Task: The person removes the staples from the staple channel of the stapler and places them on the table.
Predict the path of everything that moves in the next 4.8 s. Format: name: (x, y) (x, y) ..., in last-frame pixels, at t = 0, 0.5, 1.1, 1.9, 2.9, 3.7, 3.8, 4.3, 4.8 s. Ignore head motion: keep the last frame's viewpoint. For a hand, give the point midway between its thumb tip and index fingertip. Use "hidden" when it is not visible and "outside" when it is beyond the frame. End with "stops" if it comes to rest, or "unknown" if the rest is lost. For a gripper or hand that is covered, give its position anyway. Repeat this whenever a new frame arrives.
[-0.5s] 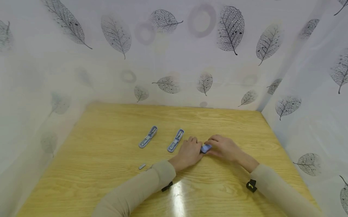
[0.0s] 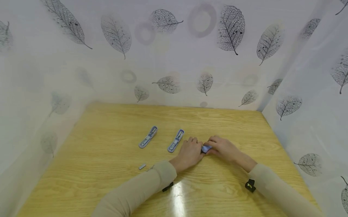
right hand: (205, 150) (206, 149) (206, 149) (212, 144) (216, 140) (217, 138) (216, 138) (213, 139) (208, 146)

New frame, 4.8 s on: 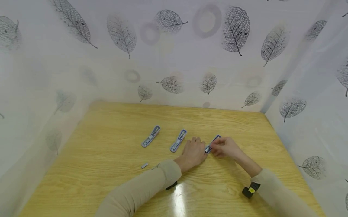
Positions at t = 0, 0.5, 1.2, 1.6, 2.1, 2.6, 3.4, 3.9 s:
silver strip of staples: hidden hidden (208, 150) (214, 149) (217, 152) (213, 163) stops
right hand: (210, 146) (208, 148) (207, 149) (213, 146) (218, 151) (215, 162) (214, 163) (216, 160)

